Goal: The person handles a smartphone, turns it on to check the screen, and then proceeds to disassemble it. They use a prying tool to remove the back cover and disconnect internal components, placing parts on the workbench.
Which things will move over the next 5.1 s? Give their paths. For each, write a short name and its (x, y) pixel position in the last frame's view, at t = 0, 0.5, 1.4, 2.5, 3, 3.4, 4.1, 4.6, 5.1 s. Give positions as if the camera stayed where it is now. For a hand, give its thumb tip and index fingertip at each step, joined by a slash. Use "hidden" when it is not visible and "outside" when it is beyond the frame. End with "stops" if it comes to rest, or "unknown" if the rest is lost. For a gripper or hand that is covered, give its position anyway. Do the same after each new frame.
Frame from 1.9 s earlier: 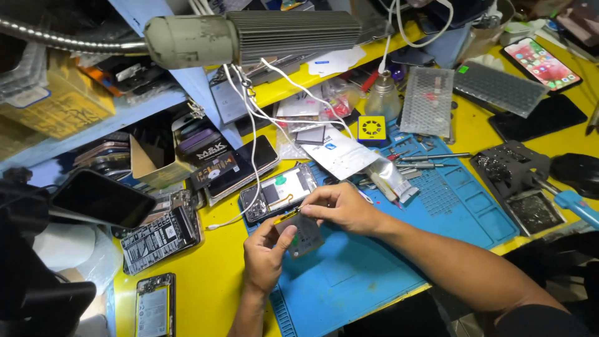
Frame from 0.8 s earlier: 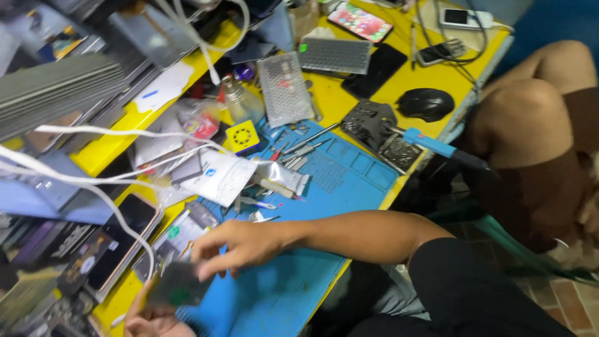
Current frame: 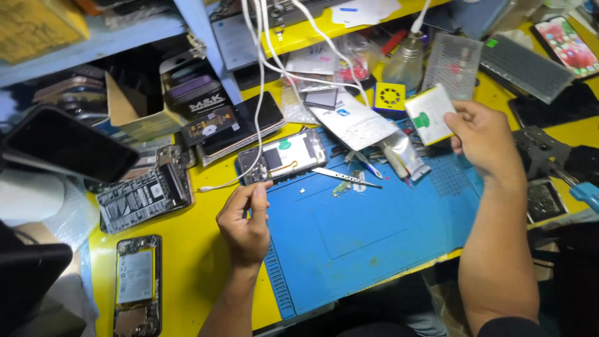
phone battery with green sticker: (431, 115) (428, 128) hidden hidden (431, 137) stops
white battery pouch with pink sticker: (312, 64) (312, 64) (309, 64) (330, 83) (309, 180) (288, 189) (289, 230) (268, 165) (297, 147)
left hand: (257, 189)/(270, 183) (229, 184)/(241, 178) (231, 183)/(247, 188) (315, 115)/(317, 106) (263, 198)/(273, 194) (182, 169)/(241, 153) (291, 213)/(290, 209) (324, 191)/(305, 184) (313, 189)/(313, 190)
right hand: (446, 118)/(443, 105) (438, 126)/(442, 120) (329, 77)/(322, 81) (353, 105)/(349, 105) (320, 143)/(304, 112) (290, 186)/(291, 177) (307, 197)/(296, 197) (318, 183)/(318, 179) (323, 175)/(328, 178)

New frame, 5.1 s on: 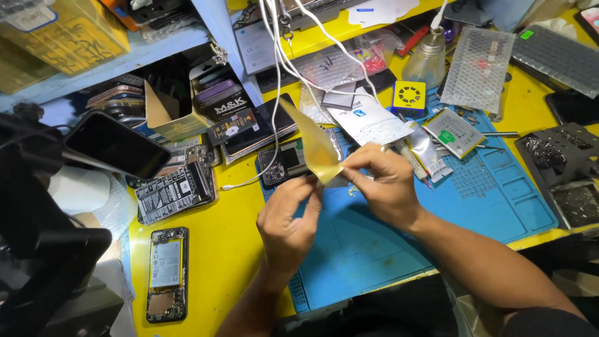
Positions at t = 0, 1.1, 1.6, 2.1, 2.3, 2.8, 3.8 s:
phone battery with green sticker: (453, 133) hidden (464, 125) (348, 180) (343, 181) (321, 188) hidden
white battery pouch with pink sticker: (314, 145) (307, 191) (308, 198) (297, 196) (301, 197) (298, 199) (345, 221)
left hand: (324, 184)/(323, 186) (326, 208)/(297, 165) (335, 203)/(308, 168) (332, 200)/(293, 163) (338, 205)/(301, 166) (336, 201)/(298, 166) (326, 221)/(324, 217)
right hand: (335, 172)/(339, 175) (424, 122)/(425, 121) (461, 127)/(481, 113) (350, 192)/(371, 180) (348, 196)/(365, 180) (333, 200)/(331, 194) (348, 221)/(341, 220)

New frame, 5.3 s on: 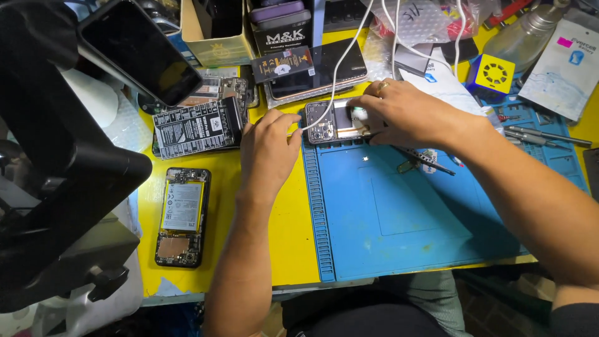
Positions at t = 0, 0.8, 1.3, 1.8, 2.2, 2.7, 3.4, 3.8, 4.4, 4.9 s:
opened smartphone with green battery sticker: (346, 121) (344, 126) (290, 181) (271, 183) (286, 166) (392, 180) (379, 228) (387, 229) stops
dark phone back cover: hidden hidden hidden (271, 200) (256, 196) (269, 178) (273, 175) stops
silver glue tube: (497, 141) (497, 141) (497, 141) (497, 141) (497, 141) (497, 141) (497, 141) (497, 141) (497, 141) (548, 105)
perforated metal tweezers: (426, 161) (426, 161) (426, 161) (426, 161) (426, 161) (426, 161) (426, 161) (417, 141) stops
small green circuit board: (408, 165) (408, 165) (408, 165) (408, 165) (408, 165) (408, 165) (408, 165) (416, 160) (421, 144) (425, 130)
left hand: (298, 129)/(299, 117) (289, 124)/(296, 115) (277, 169)/(271, 142) (252, 223)/(224, 143) (261, 216)/(238, 172) (259, 204)/(236, 163) (372, 169)/(367, 164) (419, 169)/(412, 156) (435, 128)/(437, 123) (420, 127)/(416, 116)
right hand: (373, 140)/(357, 105) (378, 150)/(353, 102) (322, 190)/(296, 157) (304, 195)/(273, 161) (319, 189)/(290, 146) (431, 191)/(388, 192) (413, 238)/(407, 216) (443, 152)/(444, 148) (543, 133)/(544, 124) (542, 129)/(564, 98)

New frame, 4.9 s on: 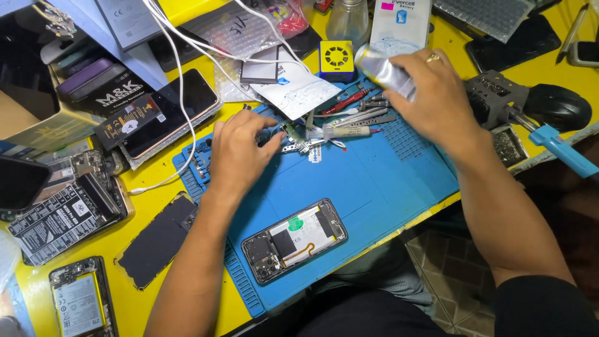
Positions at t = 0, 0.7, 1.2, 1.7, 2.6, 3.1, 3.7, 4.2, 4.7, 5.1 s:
grey precision screwdriver: hidden (375, 95) (282, 191) (266, 226) (259, 235) (261, 237) (249, 248) (264, 240) (275, 254) (271, 266)
silver glue tube: (386, 73) (368, 77) hidden hidden hidden hidden hidden hidden hidden hidden
left hand: (282, 136)/(275, 126) (222, 196)/(220, 193) (243, 239)/(247, 234) (219, 232)/(224, 229) (134, 206)/(131, 204) (145, 206)/(145, 206) (254, 234)/(244, 232) (252, 234)/(255, 247) (252, 228)/(256, 243) (196, 226)/(186, 226)
right hand: (386, 98)/(390, 64) (375, 100)/(369, 94) (287, 203)/(276, 175) (282, 230)/(260, 212) (277, 240)/(245, 233) (279, 239)/(248, 239) (265, 261)/(248, 250) (292, 228)/(274, 232) (295, 249)/(281, 241) (274, 289)/(265, 276)

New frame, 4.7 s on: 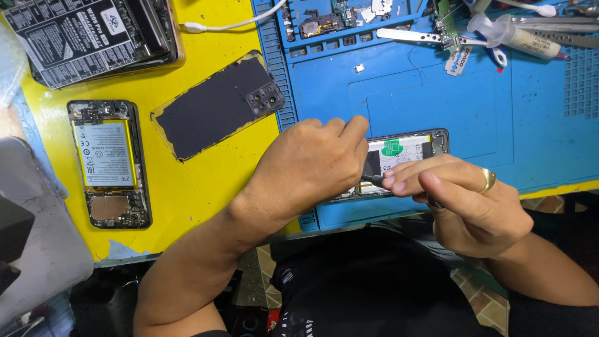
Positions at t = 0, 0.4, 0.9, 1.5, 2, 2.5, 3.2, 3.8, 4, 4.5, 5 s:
grey precision screwdriver: (393, 184) (380, 197) (366, 187) (373, 196) (383, 196) (399, 200) (384, 210) (369, 212) (377, 218) (383, 230) (386, 225)
left hand: (342, 135)/(341, 156) (274, 107)/(261, 102) (211, 102)/(208, 114) (338, 168)/(333, 160) (346, 174)/(338, 172) (354, 172)/(351, 182) (253, 97)/(242, 91) (204, 111)/(201, 135) (209, 100)/(214, 112) (292, 115)/(291, 118) (353, 195)/(350, 196)
right hand: (420, 186)/(429, 174) (371, 224)/(376, 209) (384, 202)/(371, 182) (374, 232)/(365, 208) (384, 228)/(381, 213) (431, 211)/(434, 210) (403, 227)/(403, 220) (393, 239)/(377, 222) (391, 235)/(378, 233) (378, 259)/(372, 245) (390, 251)/(387, 242)

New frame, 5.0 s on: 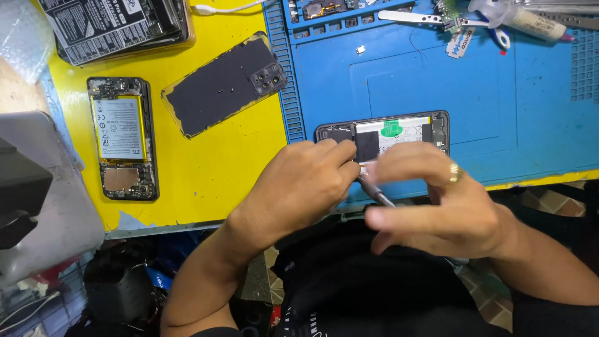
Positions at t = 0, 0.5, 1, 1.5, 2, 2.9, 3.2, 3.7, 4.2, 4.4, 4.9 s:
grey precision screwdriver: (376, 193) (391, 193) (505, 79) (377, 182) (366, 197) (363, 187) (359, 193) (368, 196) (443, 81) (434, 85) (356, 119)
left hand: (350, 173)/(347, 174) (346, 169)/(342, 185) (340, 160)/(338, 175) (217, 92)/(215, 94) (211, 90)/(211, 91) (332, 180)/(329, 179) (332, 176)/(330, 183) (340, 180)/(339, 189) (346, 172)/(343, 187) (332, 166)/(330, 178) (225, 92)/(218, 92)
right hand: (380, 220)/(375, 206) (390, 212)/(394, 202) (487, 84)/(557, 33) (385, 193)/(394, 172) (359, 207)/(346, 200) (381, 218)/(364, 204) (372, 219)/(365, 205) (379, 220)/(374, 210) (452, 82)/(477, 44) (425, 92)/(468, 39) (361, 129)/(371, 84)

